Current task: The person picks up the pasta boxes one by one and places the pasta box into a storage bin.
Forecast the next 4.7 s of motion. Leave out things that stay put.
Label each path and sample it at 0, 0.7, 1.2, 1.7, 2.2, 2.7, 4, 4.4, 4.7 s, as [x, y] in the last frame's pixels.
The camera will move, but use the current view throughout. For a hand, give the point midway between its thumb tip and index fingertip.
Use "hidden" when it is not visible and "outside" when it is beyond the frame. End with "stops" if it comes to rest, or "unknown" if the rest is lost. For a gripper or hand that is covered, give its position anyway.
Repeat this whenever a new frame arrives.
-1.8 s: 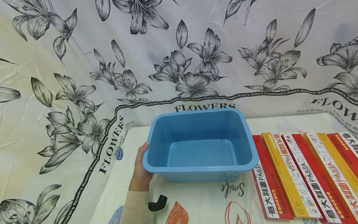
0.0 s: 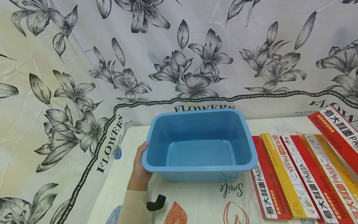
red pasta box: hidden hidden [312, 144] [297, 141] [284, 133] [274, 124] [216, 116] [205, 114] [198, 114]

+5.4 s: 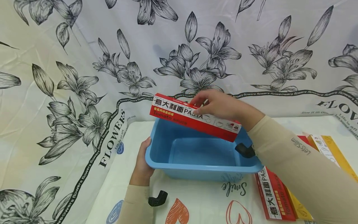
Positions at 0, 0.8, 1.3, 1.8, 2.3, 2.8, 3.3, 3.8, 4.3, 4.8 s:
red pasta box: [195, 118] [198, 133] [201, 145] [201, 152] [200, 155] [200, 156] [203, 158] stops
right hand: [188, 108] [191, 125] [192, 139] [192, 147] [191, 152] [191, 155] [187, 152] [184, 147] [183, 137] [190, 119]

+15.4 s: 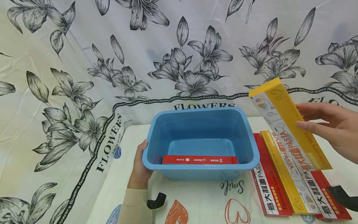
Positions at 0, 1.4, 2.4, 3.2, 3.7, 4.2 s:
yellow pasta box: [290, 126] [244, 116] [202, 112] [195, 116] [192, 116] [190, 120]
right hand: [296, 114] [248, 110] [204, 107] [190, 110] [185, 108] [181, 113]

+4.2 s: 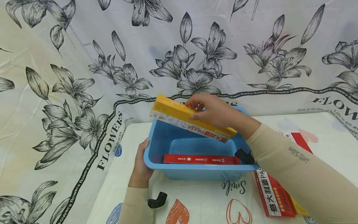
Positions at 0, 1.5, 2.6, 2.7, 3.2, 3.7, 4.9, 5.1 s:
yellow pasta box: [193, 119] [199, 138] [200, 147] [200, 147] [200, 148] [200, 149] [202, 152] [202, 152]
right hand: [184, 112] [184, 134] [186, 145] [186, 146] [186, 148] [186, 149] [185, 139] [183, 134]

